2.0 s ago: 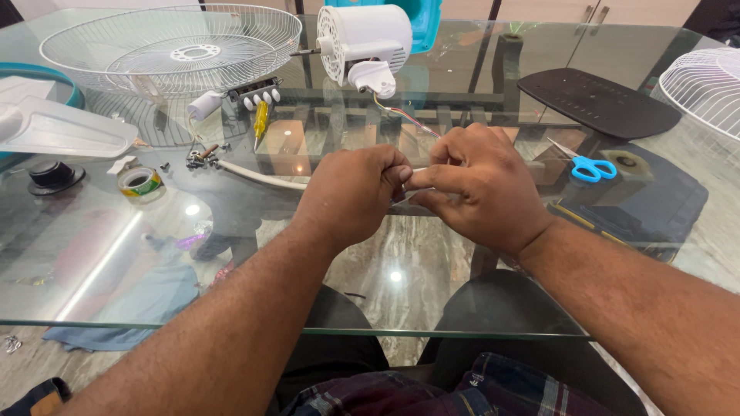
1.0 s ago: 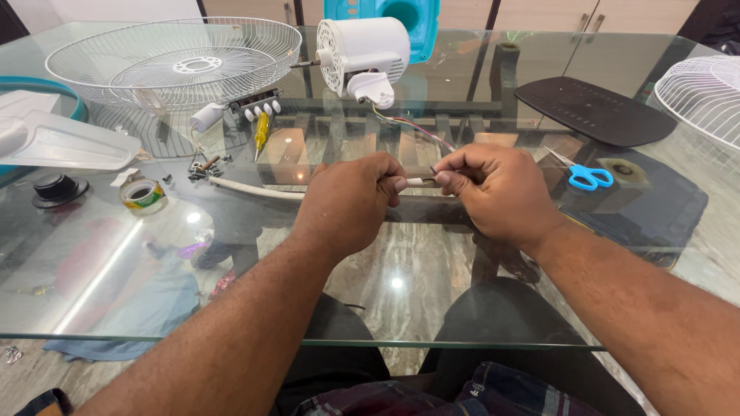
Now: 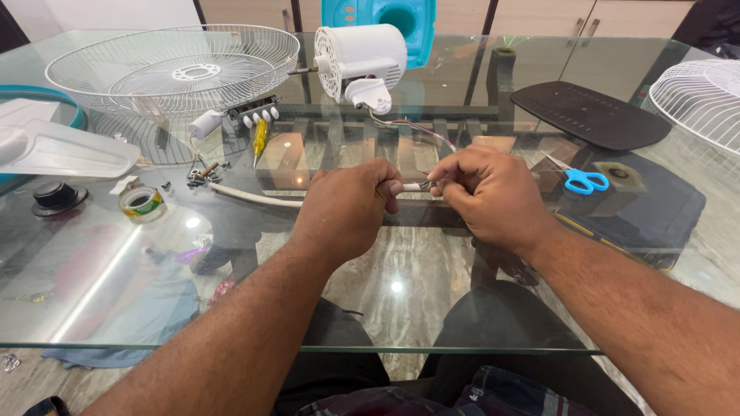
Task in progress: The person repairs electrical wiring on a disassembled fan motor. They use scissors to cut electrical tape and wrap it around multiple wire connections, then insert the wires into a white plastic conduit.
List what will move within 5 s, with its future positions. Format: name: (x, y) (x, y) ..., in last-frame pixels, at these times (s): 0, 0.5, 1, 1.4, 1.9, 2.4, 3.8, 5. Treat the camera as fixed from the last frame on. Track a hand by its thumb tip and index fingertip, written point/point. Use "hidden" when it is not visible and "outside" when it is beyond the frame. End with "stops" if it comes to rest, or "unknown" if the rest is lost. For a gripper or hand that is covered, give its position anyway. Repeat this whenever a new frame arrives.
white plastic conduit: (298, 203) (298, 204) (297, 204) (298, 203) (298, 202) (298, 204) (301, 182) (300, 187)
left hand: (397, 182)/(396, 194) (398, 181)/(396, 193) (396, 181)/(396, 193) (398, 181)/(396, 193) (400, 180)/(396, 191) (400, 181)/(394, 191) (405, 199)/(398, 191) (405, 192)/(394, 191)
right hand: (444, 182)/(434, 183) (445, 180)/(436, 180) (447, 181)/(439, 179) (442, 181)/(435, 178) (435, 190)/(433, 181) (437, 190)/(429, 181) (429, 198)/(431, 187) (438, 187)/(435, 182)

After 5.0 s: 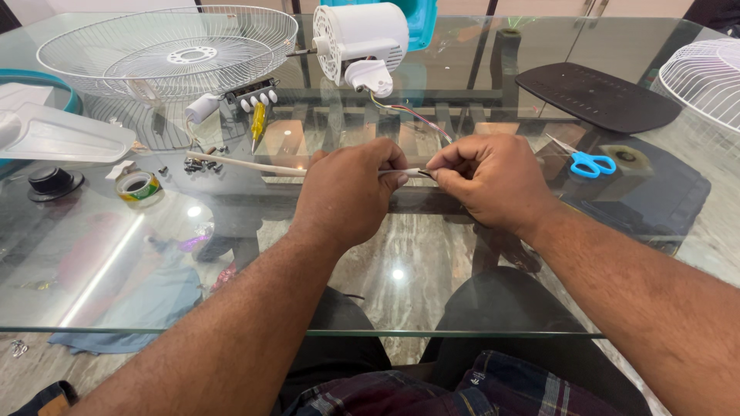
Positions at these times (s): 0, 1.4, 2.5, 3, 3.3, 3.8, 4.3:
white plastic conduit: (299, 172) (300, 184) (298, 185) (287, 201) (288, 196) (289, 184) (402, 144)
bundle of colored motor wires: (425, 121) (420, 123) (417, 120) (416, 115) (417, 115) (405, 120) (396, 113)
left hand: (407, 178)/(396, 177) (411, 175)/(401, 176) (408, 168)/(397, 169) (387, 163)/(385, 161) (384, 162)/(385, 158) (395, 167)/(392, 162) (393, 156)/(383, 155)
right hand: (440, 173)/(437, 167) (433, 173)/(426, 166) (441, 138)/(437, 154) (430, 138)/(430, 151) (424, 141)/(425, 151) (420, 128)/(426, 145) (402, 117)/(406, 130)

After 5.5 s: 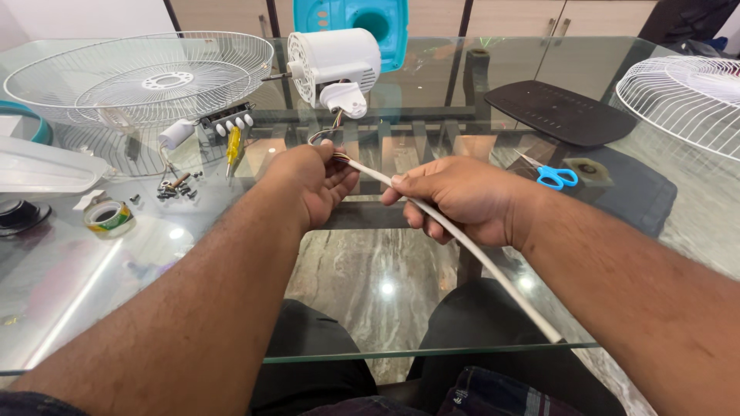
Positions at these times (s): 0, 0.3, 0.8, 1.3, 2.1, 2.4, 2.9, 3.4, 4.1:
white plastic conduit: (466, 240) (464, 243) (467, 243) (466, 246) (416, 283) (364, 287) (382, 290) (382, 289) (363, 254)
bundle of colored motor wires: (323, 135) (323, 136) (328, 135) (331, 137) (346, 134) (351, 135) (349, 136) (349, 143) (367, 132)
left hand: (327, 142)/(339, 151) (333, 147)/(346, 159) (344, 145)/(352, 157) (341, 151)/(357, 166) (348, 152)/(355, 160) (354, 151)/(356, 161) (354, 144)/(358, 154) (353, 149)/(356, 161) (351, 150)/(364, 166)
right hand: (399, 178)/(386, 203) (388, 176)/(374, 196) (377, 181)/(369, 194) (368, 175)/(369, 197) (363, 171)/(354, 188) (354, 165)/(339, 178) (359, 175)/(347, 191) (358, 174)/(344, 192) (375, 151)/(357, 167)

